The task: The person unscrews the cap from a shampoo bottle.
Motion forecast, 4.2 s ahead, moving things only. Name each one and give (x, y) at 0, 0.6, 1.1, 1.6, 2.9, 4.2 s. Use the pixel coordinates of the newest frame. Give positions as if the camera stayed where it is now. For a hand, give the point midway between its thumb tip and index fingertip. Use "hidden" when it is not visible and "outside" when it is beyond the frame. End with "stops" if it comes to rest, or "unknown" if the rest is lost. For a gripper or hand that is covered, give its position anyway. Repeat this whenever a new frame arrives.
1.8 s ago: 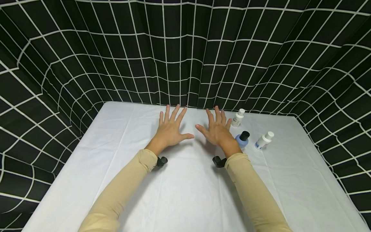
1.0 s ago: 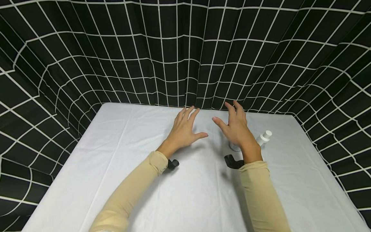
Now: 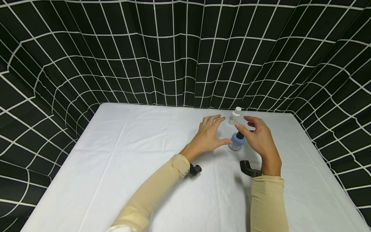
blue shampoo bottle: (237, 142) (237, 142) (236, 138) (233, 136) (198, 128) (196, 130)
black bottle cap: (240, 135) (240, 135) (242, 133) (238, 131) (206, 121) (203, 123)
left hand: (232, 130) (242, 136) (245, 138) (240, 136) (211, 128) (209, 133)
right hand: (246, 119) (244, 128) (243, 133) (239, 130) (206, 121) (201, 124)

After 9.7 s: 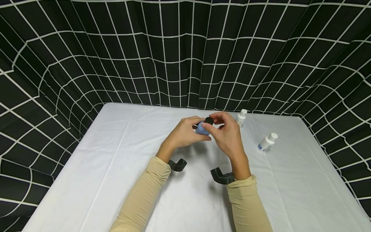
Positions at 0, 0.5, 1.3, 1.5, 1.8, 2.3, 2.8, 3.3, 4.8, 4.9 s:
blue shampoo bottle: (203, 129) (202, 128) (203, 129) (202, 128) (204, 130) (202, 130) (190, 118) (168, 108) (148, 119) (148, 118)
black bottle cap: (209, 121) (207, 120) (208, 121) (208, 120) (211, 122) (212, 121) (208, 117) (189, 113) (167, 126) (166, 125)
left hand: (214, 130) (213, 129) (215, 130) (214, 130) (216, 132) (212, 132) (199, 118) (178, 106) (154, 115) (154, 115)
right hand: (210, 121) (211, 119) (210, 119) (209, 118) (210, 121) (211, 121) (211, 117) (190, 113) (169, 127) (169, 127)

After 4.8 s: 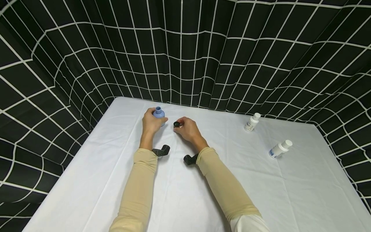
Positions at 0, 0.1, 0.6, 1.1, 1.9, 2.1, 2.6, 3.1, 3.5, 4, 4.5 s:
small white bottle: (252, 124) (252, 124) (252, 124) (252, 124) (252, 124) (252, 124) (252, 124) (252, 124) (254, 122) (249, 120) (239, 119)
white bottle cap: (257, 116) (257, 116) (257, 116) (257, 116) (257, 116) (257, 116) (257, 116) (257, 116) (258, 116) (252, 114) (243, 112)
left hand: (165, 113) (165, 113) (166, 105) (187, 105) (231, 113) (238, 112) (253, 116) (256, 119) (256, 123) (253, 121) (245, 119)
right hand: (179, 126) (179, 126) (188, 122) (217, 112) (255, 108) (260, 108) (265, 111) (264, 112) (261, 114) (256, 113) (245, 112)

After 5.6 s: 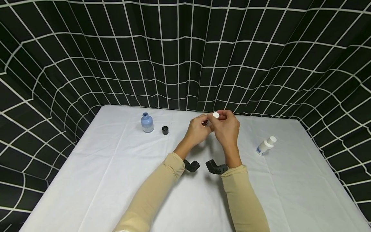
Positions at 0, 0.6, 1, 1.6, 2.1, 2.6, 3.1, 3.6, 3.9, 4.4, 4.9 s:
small white bottle: (209, 122) (208, 123) (208, 122) (207, 122) (203, 124) (204, 122) (203, 122) (202, 121) (202, 121) (203, 122) (201, 120)
white bottle cap: (216, 115) (214, 116) (216, 114) (216, 115) (210, 120) (210, 116) (212, 116) (209, 114) (209, 114) (211, 116) (207, 114)
right hand: (217, 114) (215, 116) (217, 113) (216, 115) (211, 120) (211, 114) (213, 115) (211, 114) (211, 113) (212, 116) (210, 114)

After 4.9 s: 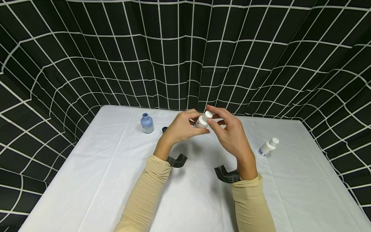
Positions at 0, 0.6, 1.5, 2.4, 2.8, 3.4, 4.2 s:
white bottle cap: (208, 115) (212, 117) (213, 118) (212, 118) (213, 118) (213, 119) (216, 117)

